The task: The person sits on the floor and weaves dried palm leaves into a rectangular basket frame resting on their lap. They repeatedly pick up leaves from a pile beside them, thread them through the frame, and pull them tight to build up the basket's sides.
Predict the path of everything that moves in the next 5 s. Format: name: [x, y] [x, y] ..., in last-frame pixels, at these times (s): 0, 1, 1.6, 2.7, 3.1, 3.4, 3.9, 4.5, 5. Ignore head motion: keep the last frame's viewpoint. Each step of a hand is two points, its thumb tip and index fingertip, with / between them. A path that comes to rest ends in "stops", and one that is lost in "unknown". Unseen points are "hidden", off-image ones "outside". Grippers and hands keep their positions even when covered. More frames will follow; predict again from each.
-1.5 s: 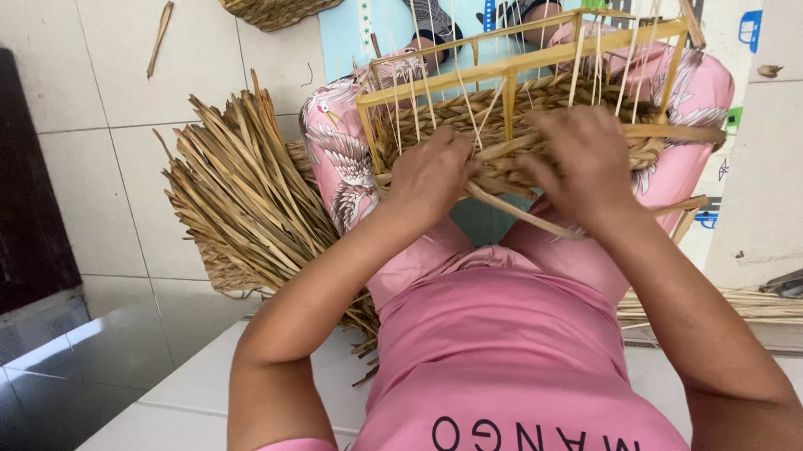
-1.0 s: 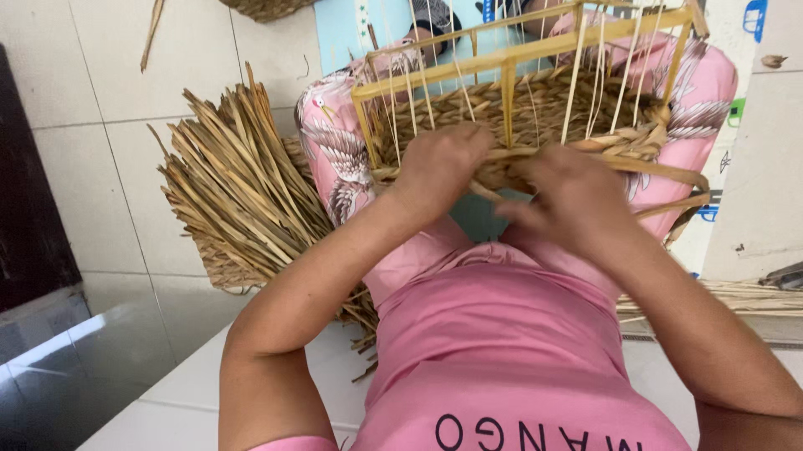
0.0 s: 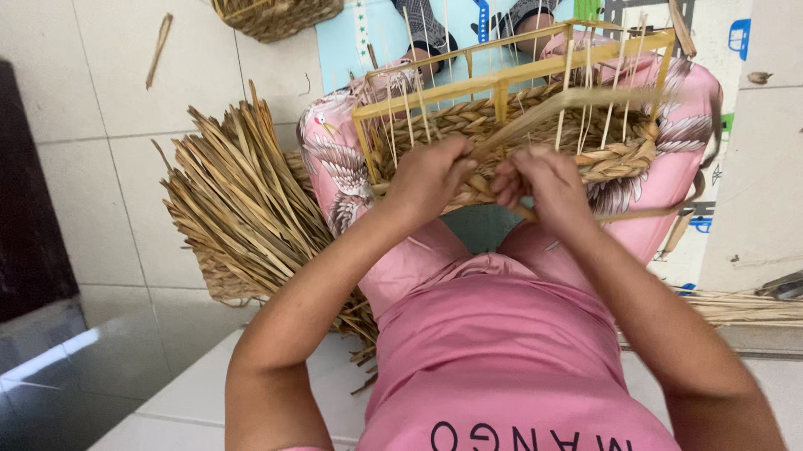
dried palm leaf weaving strand: [571, 100] [672, 124] [528, 211] [513, 179] [529, 185] [537, 189] [537, 187] [530, 211] [554, 211]
long dried palm leaf weaving strand: [634, 215] [656, 196] [590, 117] [433, 68] [470, 58] [501, 61] [542, 113] [619, 93] [625, 165]
left hand: [476, 166]/[469, 163] [496, 166]/[489, 149] [491, 156]/[495, 133] [493, 148]/[491, 147] [499, 149]/[489, 145] [501, 148]/[492, 151] [493, 149]/[487, 149] [488, 161]/[482, 161] [486, 143]/[482, 119]
right hand: [515, 154]/[496, 168] [512, 172]/[529, 164] [531, 146]/[528, 149] [529, 141]/[534, 128] [525, 139]/[535, 118] [566, 150]/[579, 148] [582, 137]/[594, 137] [718, 117]/[693, 120] outside/[770, 177]

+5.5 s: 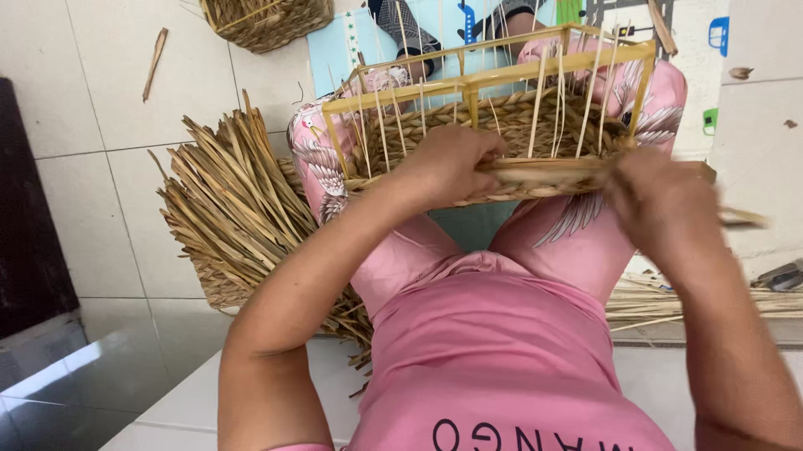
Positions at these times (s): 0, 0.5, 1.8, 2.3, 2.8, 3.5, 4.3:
rectangular basket frame with partly woven sides: [487, 123] [491, 125] [479, 127] [478, 127] [472, 127] stops
dried palm leaf weaving strand: [565, 178] [590, 93] [527, 197] [647, 183] [554, 165] [573, 181] [619, 136]
long dried palm leaf weaving strand: [565, 164] [677, 198] [579, 165] [645, 146] [563, 144] [652, 157] [605, 205]
left hand: [496, 185]/[501, 155] [501, 173]/[494, 165] [516, 165]/[513, 161] [524, 166]/[521, 160] [518, 158]/[521, 150] [536, 175]/[541, 169] [546, 160]/[541, 144]
right hand: [589, 177]/[602, 171] [520, 151]/[509, 131] [549, 214]/[556, 198] [541, 155]/[533, 136] [586, 160]/[598, 133] [563, 192]/[574, 179] [787, 77]/[791, 30]

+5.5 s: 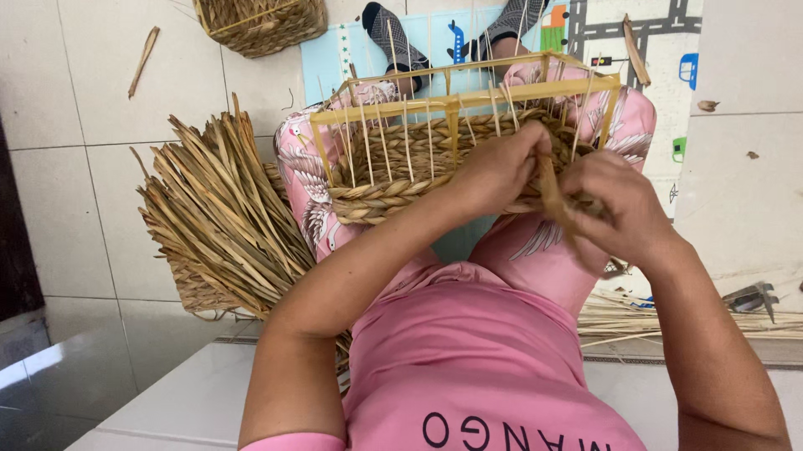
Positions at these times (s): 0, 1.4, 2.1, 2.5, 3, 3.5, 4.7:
dried palm leaf weaving strand: [580, 200] [633, 233] [660, 161] [601, 178] [621, 179] hidden [628, 184]
long dried palm leaf weaving strand: [555, 200] [615, 204] [612, 203] [608, 200] [642, 151] [629, 51] [686, 184]
left hand: [536, 157]/[544, 144] [573, 177]/[575, 170] [580, 174]/[572, 166] [579, 155]/[589, 145] [590, 176]/[583, 159] [583, 170]/[574, 129] [589, 144]/[576, 133]
right hand: [555, 209]/[562, 195] [637, 165]/[630, 155] [686, 151]/[750, 94] [615, 179]/[614, 179] [655, 162]/[663, 157] [592, 110]/[609, 95] outside/[740, 214]

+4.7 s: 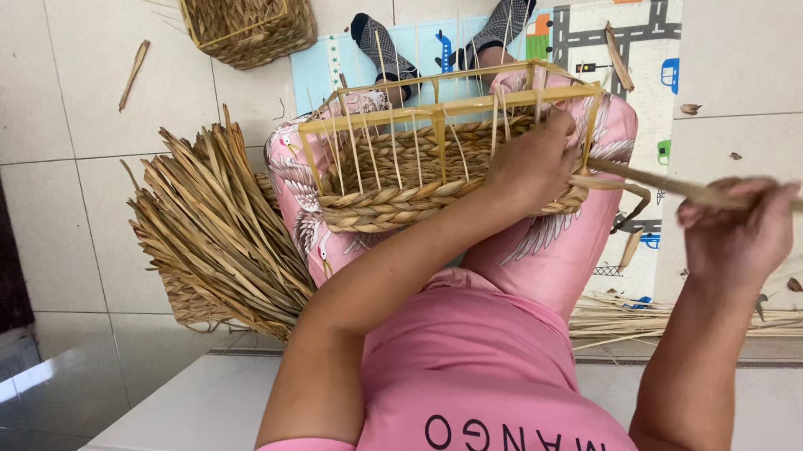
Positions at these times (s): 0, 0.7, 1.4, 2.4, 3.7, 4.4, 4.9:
dried palm leaf weaving strand: [615, 187] [550, 303] [547, 300] [553, 286] [507, 300] [409, 255] [461, 248]
long dried palm leaf weaving strand: [671, 185] [658, 157] [588, 114] [489, 339] [362, 176] [541, 165] [488, 320]
left hand: [576, 149]/[563, 138] [572, 187]/[570, 164] [571, 139]/[567, 125] [532, 185]/[545, 177] [518, 176]/[520, 144] [517, 162]/[523, 153] [549, 153]/[544, 139]
right hand: [785, 197]/[724, 213] [605, 160]/[606, 156] [602, 131]/[582, 149] [555, 211]/[546, 200] [563, 173]/[555, 160] [568, 139]/[570, 135] [563, 172]/[558, 162]

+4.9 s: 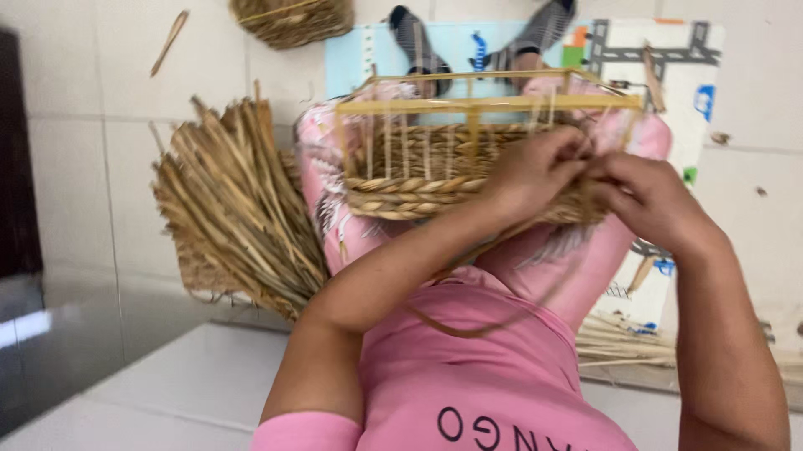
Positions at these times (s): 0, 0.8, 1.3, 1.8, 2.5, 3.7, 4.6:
rectangular basket frame with partly woven sides: [483, 148] [535, 147] [536, 135] [535, 138] [517, 142] [509, 146] [494, 143]
dried palm leaf weaving strand: [483, 248] [401, 235] [490, 212] [489, 216] [477, 216] hidden hidden
long pale dried palm leaf: hidden hidden hidden [206, 166] [201, 252] [391, 207] [400, 204]
left hand: [588, 163]/[584, 149] [572, 191]/[568, 191] [237, 145]/[238, 146] [253, 189]/[248, 192] [116, 201]/[118, 201] [571, 185]/[573, 169] [570, 179]/[573, 166]
right hand: [597, 185]/[593, 174] [634, 173]/[634, 171] [670, 141]/[661, 138] [687, 154]/[676, 147] [602, 176]/[599, 175] [612, 170]/[621, 151] [598, 150]/[604, 155]

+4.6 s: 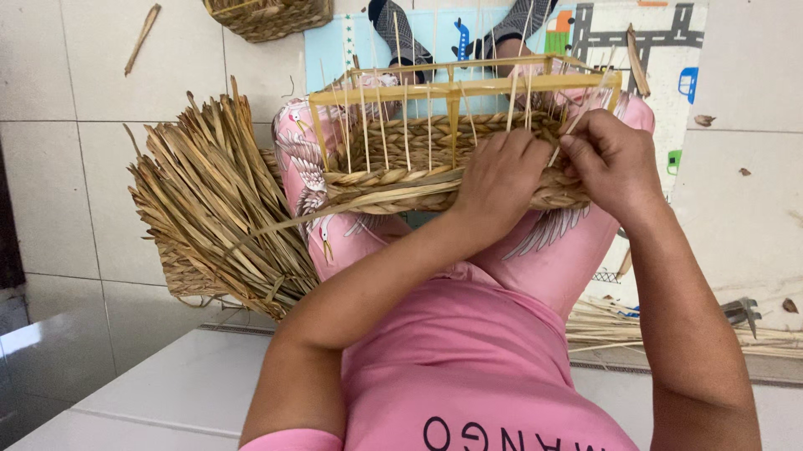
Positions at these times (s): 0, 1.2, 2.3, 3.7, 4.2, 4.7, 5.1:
dried palm leaf weaving strand: hidden [483, 141] [349, 246] [454, 228] [477, 232] [496, 168] [396, 267]
long pale dried palm leaf: [370, 202] [374, 228] [516, 177] [409, 165] [333, 193] [318, 219] [311, 225]
left hand: [538, 169]/[540, 157] [502, 178]/[504, 165] [501, 218]/[494, 183] [521, 160]/[508, 154] [475, 169]/[480, 160] [464, 179]/[464, 161] [446, 174]/[440, 164]
right hand: [565, 140]/[571, 144] [543, 155]/[549, 150] [536, 153]/[531, 149] [529, 177]/[536, 164] [513, 156]/[512, 150] [518, 151]/[516, 148] [485, 179]/[491, 168]

